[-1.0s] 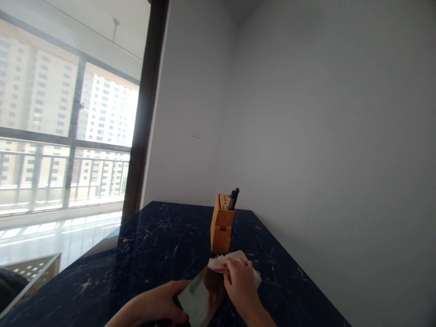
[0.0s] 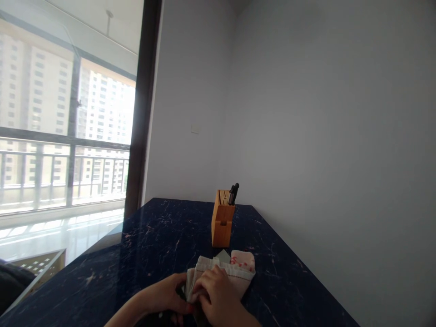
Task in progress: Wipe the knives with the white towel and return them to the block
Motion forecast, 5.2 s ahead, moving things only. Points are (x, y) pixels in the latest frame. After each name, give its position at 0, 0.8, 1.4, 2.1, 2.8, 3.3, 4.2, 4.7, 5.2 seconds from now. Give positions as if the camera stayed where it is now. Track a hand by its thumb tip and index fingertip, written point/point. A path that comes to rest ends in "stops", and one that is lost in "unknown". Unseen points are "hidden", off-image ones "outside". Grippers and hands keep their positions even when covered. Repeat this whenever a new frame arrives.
steel cleaver with black handle: (201, 289) (204, 288) (203, 289) (205, 291) (201, 272) (200, 277) (213, 260) (214, 257) (214, 256)
white towel with pink pattern: (223, 274) (226, 275) (245, 262) (250, 262) (248, 258) (248, 259) (227, 277) stops
left hand: (194, 313)/(199, 292) (195, 315)/(200, 290) (195, 307)/(202, 286) (195, 305)/(198, 289) (189, 280)/(192, 261) (177, 282)/(191, 265) (184, 278)/(193, 249) stops
right hand: (201, 296)/(195, 294) (201, 303)/(196, 293) (230, 268)/(220, 254) (237, 266)/(226, 250) (236, 262)/(226, 247) (235, 262)/(225, 247) (202, 298)/(191, 268) (202, 301)/(190, 270) (205, 306)/(191, 273)

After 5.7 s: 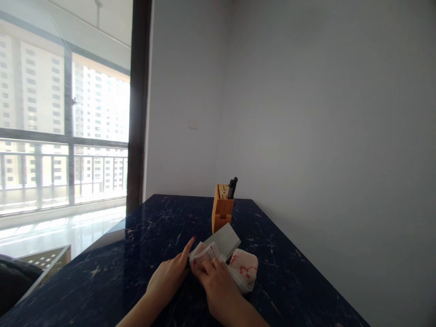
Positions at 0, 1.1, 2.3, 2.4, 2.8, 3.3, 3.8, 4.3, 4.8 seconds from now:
steel cleaver with black handle: (213, 247) (207, 257) stops
white towel with pink pattern: (228, 268) (235, 261) (255, 250) (255, 250) (255, 251) (254, 254) (248, 264) (243, 269) (247, 266)
right hand: (207, 290)/(192, 263) (217, 271)/(203, 250) (241, 246)/(231, 227) (242, 245)/(233, 226) (245, 247)/(236, 226) (243, 259)/(234, 232) (230, 274)/(221, 244) (221, 282)/(212, 249) (229, 267)/(218, 241)

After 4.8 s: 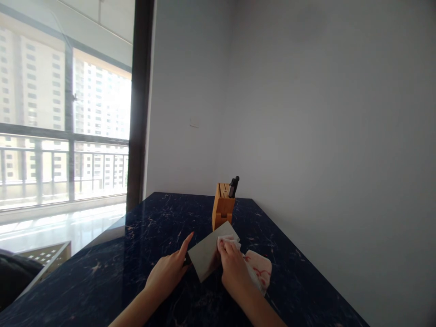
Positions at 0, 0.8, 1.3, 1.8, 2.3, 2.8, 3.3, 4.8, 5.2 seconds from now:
steel cleaver with black handle: (207, 254) (208, 258) (208, 259) (216, 256) (217, 257) (218, 258) (220, 259) (218, 262) (218, 262)
white towel with pink pattern: (247, 264) (253, 258) (247, 263) (233, 265) (233, 266) (235, 269) (235, 269) (239, 269) (239, 267)
left hand: (187, 263)/(192, 233) (188, 267)/(194, 234) (187, 269)/(195, 235) (188, 267)/(196, 234) (189, 270)/(198, 237) stops
right hand: (230, 265)/(218, 239) (234, 250)/(224, 232) (225, 256)/(215, 241) (205, 268)/(193, 253) (208, 269)/(196, 256) (209, 273)/(197, 259) (209, 275)/(200, 264) (213, 262)/(203, 250) (212, 265)/(201, 248)

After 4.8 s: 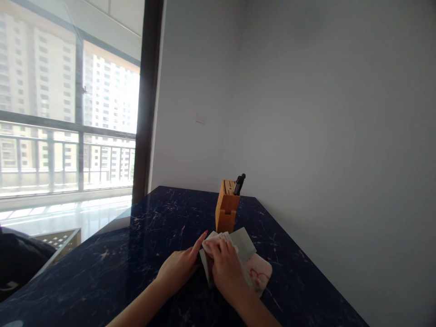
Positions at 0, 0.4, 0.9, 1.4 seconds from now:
white towel with pink pattern: (243, 265) (242, 264) (247, 263) (264, 258)
right hand: (217, 257)/(206, 245) (215, 260)/(205, 242) (221, 249)/(211, 235) (243, 239)/(236, 227)

